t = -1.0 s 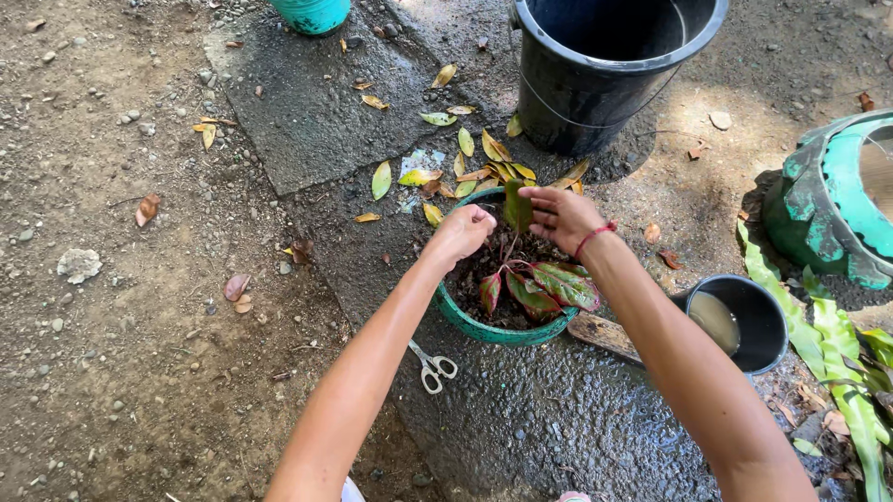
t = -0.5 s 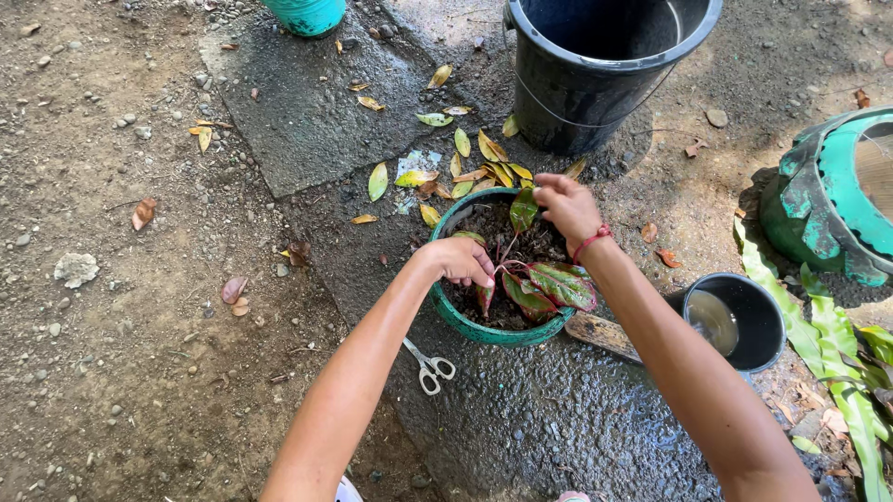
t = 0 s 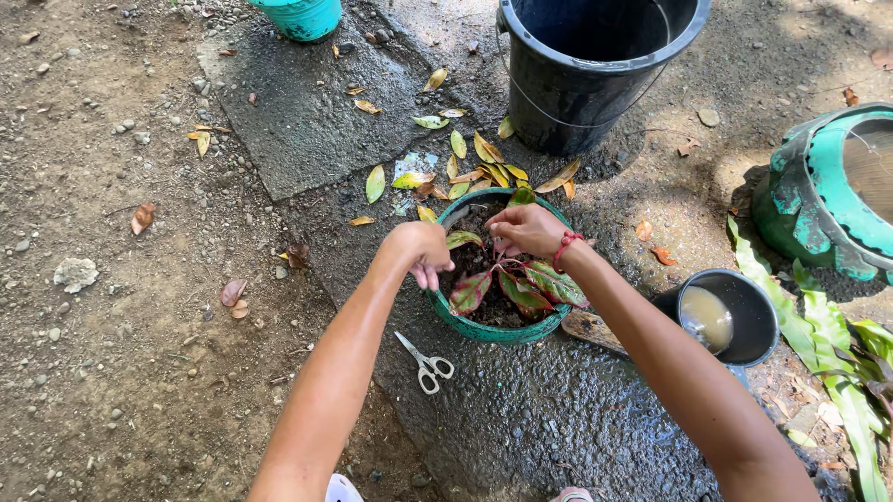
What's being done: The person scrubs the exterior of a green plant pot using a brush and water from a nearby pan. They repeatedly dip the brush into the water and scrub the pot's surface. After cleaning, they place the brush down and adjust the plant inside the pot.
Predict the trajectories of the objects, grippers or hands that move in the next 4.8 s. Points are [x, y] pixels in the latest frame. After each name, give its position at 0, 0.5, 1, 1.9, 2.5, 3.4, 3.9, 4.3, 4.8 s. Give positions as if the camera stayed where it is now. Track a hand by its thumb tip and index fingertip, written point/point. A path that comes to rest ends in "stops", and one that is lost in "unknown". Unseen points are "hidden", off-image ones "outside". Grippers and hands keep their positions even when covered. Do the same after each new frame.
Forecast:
left hand: [448, 266]/[436, 272] [461, 223]/[464, 222] [529, 243]/[524, 236] [565, 268]/[561, 257] [595, 256]/[589, 256] [546, 261]/[539, 249] [543, 293]/[539, 267] [549, 280]/[547, 266] [535, 194]/[539, 183]
right hand: [493, 227]/[488, 227] [497, 223]/[490, 221] [582, 212]/[585, 227] [645, 221]/[626, 247] [710, 266]/[708, 288] [570, 211]/[551, 228] [689, 307]/[697, 313] [660, 238]/[648, 260] [547, 157]/[530, 171]

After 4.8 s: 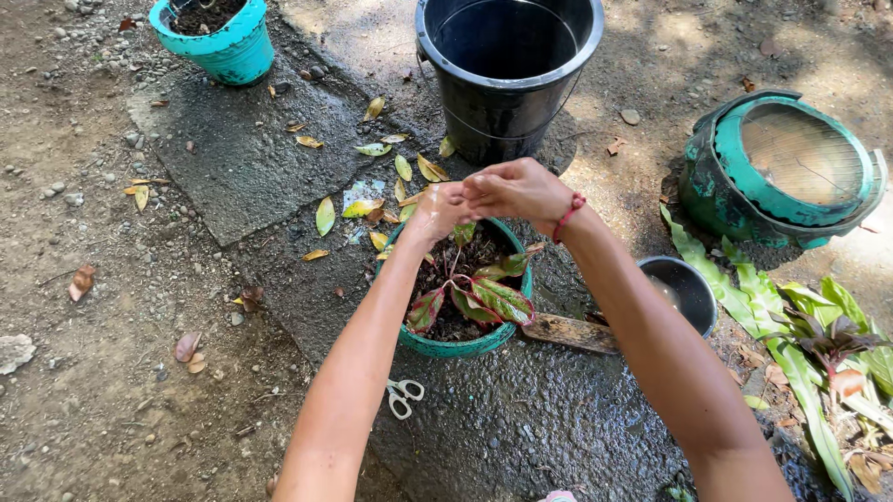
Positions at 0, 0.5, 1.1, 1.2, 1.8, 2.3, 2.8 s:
left hand: [478, 211]/[481, 200] [480, 229]/[470, 230] [493, 278]/[496, 272] [477, 318]/[489, 288] [470, 301]/[478, 287] [483, 298]/[496, 275] [485, 291]/[490, 249]
right hand: [479, 178]/[466, 191] [628, 257]/[629, 282] [653, 288]/[648, 314] [645, 294]/[636, 316] [503, 262]/[485, 271] [520, 247]/[508, 252] [496, 286]/[489, 284]

